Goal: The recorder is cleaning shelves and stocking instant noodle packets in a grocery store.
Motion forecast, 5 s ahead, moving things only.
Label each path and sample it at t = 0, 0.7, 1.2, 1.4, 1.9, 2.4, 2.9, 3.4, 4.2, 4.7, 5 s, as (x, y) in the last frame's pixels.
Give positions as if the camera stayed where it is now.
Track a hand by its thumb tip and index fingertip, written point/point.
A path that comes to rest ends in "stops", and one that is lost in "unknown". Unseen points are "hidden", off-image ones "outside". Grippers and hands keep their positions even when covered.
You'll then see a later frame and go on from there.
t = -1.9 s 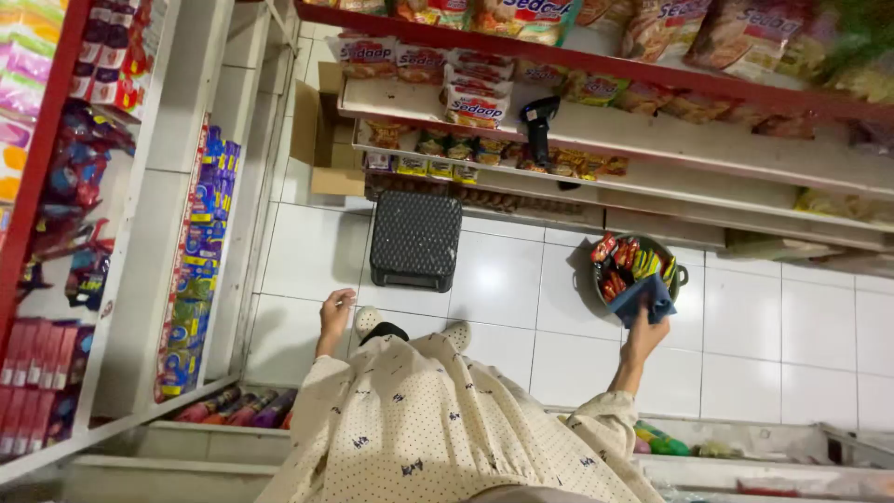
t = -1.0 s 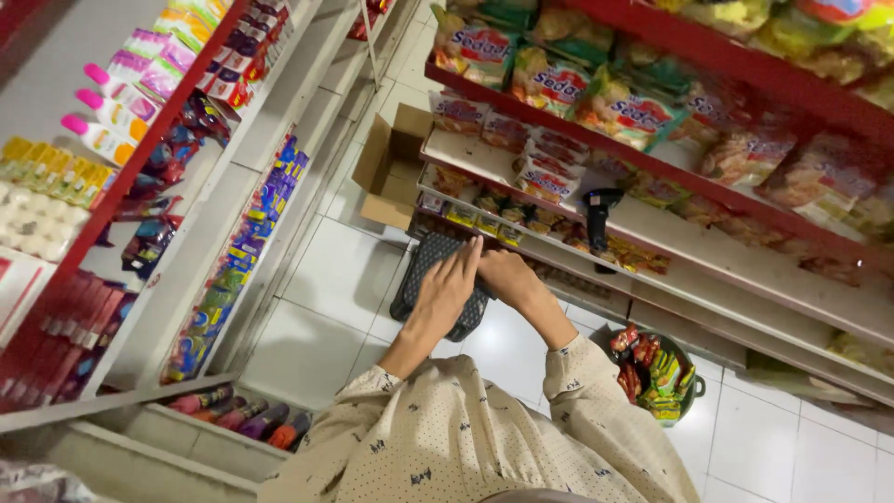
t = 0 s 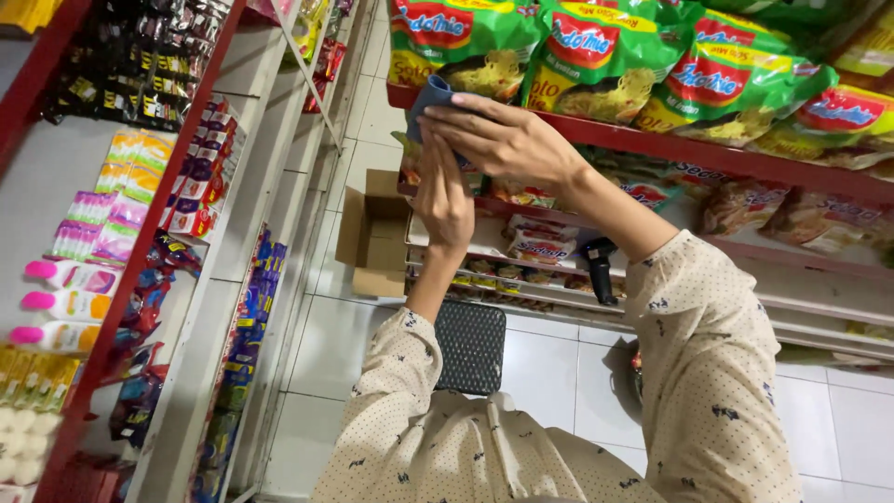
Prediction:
blue cleaning cloth: (430, 106) (608, 126) (673, 159) (597, 175) (664, 183) (643, 217) (642, 226) (803, 229) outside (792, 280) (774, 261)
left hand: (451, 156)/(436, 132) (588, 170)/(606, 147) (653, 186)/(664, 170) (572, 202)/(580, 196) (654, 202)/(666, 190) (617, 254)/(627, 247) (659, 229)/(649, 218) (774, 253)/(777, 233) (890, 246)/outside (755, 313)/(776, 308) (729, 284)/(745, 284)
right hand: (476, 141)/(432, 118) (623, 152)/(609, 134) (686, 185)/(673, 172) (623, 205)/(609, 195) (676, 198)/(670, 201) (699, 220)/(693, 218) (610, 235)/(606, 225) (836, 248)/(833, 232) (891, 244)/(883, 241) (809, 277)/(812, 275) (827, 273)/(819, 253)

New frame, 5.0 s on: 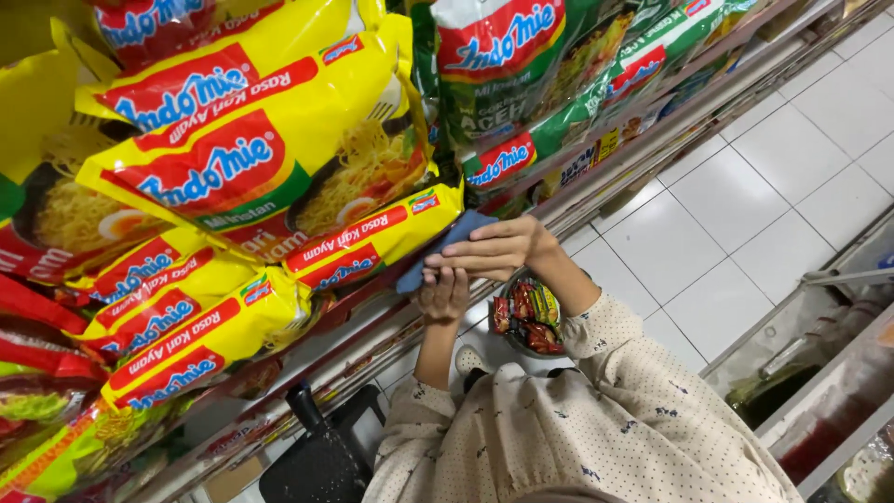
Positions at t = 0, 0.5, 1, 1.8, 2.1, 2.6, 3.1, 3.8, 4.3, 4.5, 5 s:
blue cleaning cloth: (444, 249) (623, 166) (666, 137) (620, 85) (722, 82) (837, 63) (689, 134) (723, 127) (753, 80) (783, 52) outside
left hand: (457, 265)/(461, 264) (618, 195)/(636, 181) (641, 177)/(657, 147) (613, 125)/(622, 93) (714, 117)/(720, 100) (828, 105)/(847, 81) (664, 154)/(676, 164) (693, 164)/(700, 147) (742, 113)/(746, 97) (786, 83)/(791, 57) (791, 14)/outside
right hand: (462, 262)/(435, 255) (648, 173)/(639, 174) (695, 148)/(691, 155) (637, 97)/(627, 88) (749, 91)/(742, 84) (836, 86)/(829, 75) (726, 140)/(719, 132) (754, 133)/(748, 126) (754, 103)/(748, 102) (784, 76)/(768, 64) (769, 3)/outside

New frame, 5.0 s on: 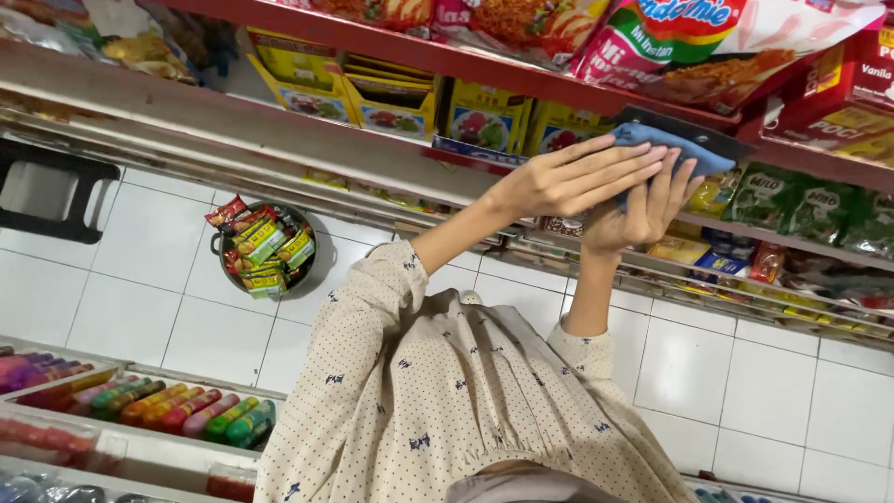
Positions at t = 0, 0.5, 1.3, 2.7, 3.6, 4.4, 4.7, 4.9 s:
blue cleaning cloth: (670, 151) (569, 77) (343, 258) (15, 380) outside (143, 22) (124, 24) (123, 27)
left hand: (621, 187)/(652, 171) (532, 116)/(554, 90) (327, 270)/(316, 245) (61, 382)/(74, 363) outside outside outside outside
right hand: (631, 163)/(654, 152) (568, 99)/(559, 77) (382, 245)/(363, 210) (28, 396)/outside outside (154, 53)/(147, 21) (141, 53)/(131, 27) (139, 54)/(129, 30)

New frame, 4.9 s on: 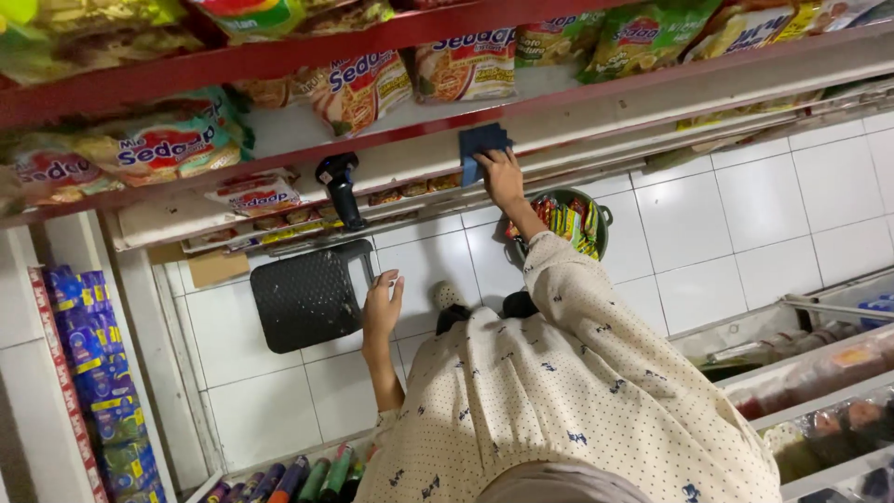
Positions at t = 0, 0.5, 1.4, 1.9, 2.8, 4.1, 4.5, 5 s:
blue cleaning cloth: (483, 151) (464, 195) stops
right hand: (488, 169)/(474, 153) (613, 203)/(626, 182) unknown

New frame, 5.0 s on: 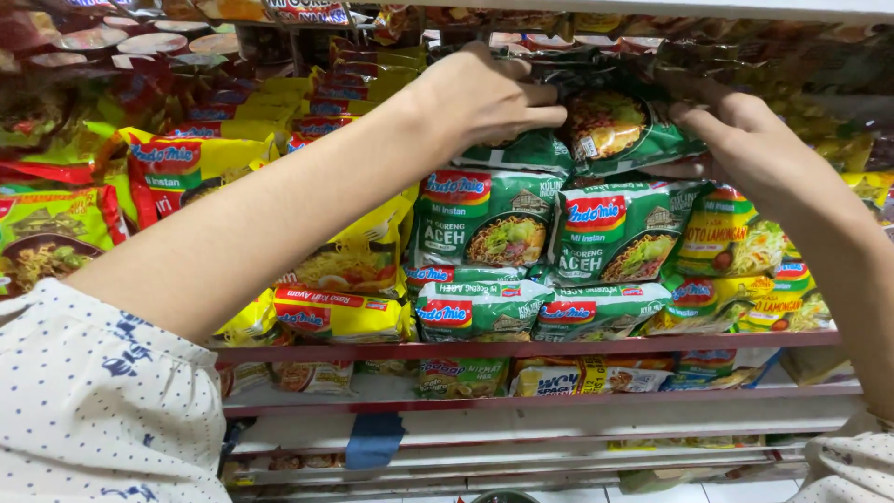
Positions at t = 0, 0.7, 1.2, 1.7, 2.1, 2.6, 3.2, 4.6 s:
blue cleaning cloth: (373, 440) (373, 440) (373, 440) (373, 440) (373, 440) (265, 456) (260, 451) (187, 490)
green Indomie Aceh noodle packet: (624, 130) (581, 114) (522, 171) hidden hidden hidden hidden hidden
green Indomie Aceh noodle packet: (514, 145) (501, 131) (394, 199) hidden hidden hidden hidden hidden
left hand: (516, 114)/(551, 109) (525, 134)/(522, 81) (371, 299)/(351, 225) outside outside outside outside outside
right hand: (682, 109)/(662, 97) (585, 104)/(570, 68) (560, 244)/(554, 176) (588, 314)/(586, 293) (303, 494)/(292, 477) (318, 437)/(314, 428) (323, 457)/(332, 434) outside

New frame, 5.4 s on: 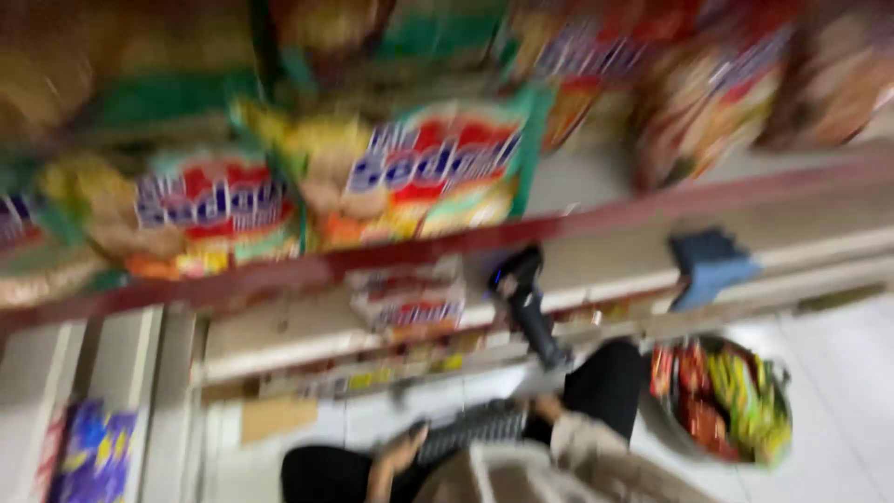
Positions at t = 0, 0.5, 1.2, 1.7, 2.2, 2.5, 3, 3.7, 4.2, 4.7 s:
red and white Mie Sedaap noodle packet: (703, 105) (703, 105) (791, 136) (702, 113) (668, 107) (669, 111) (646, 115) (589, 190) hidden hidden
red and white Mie Sedaap noodle packet: (827, 77) (827, 77) (827, 77) (827, 77) (816, 96) (810, 92) (779, 98) hidden hidden hidden
right hand: (476, 462)/(482, 452) (629, 417)/(616, 405) (844, 177)/outside (786, 164)/(809, 125) outside outside outside (688, 349)/(661, 318) (561, 306)/(562, 309) (572, 264)/(594, 223)

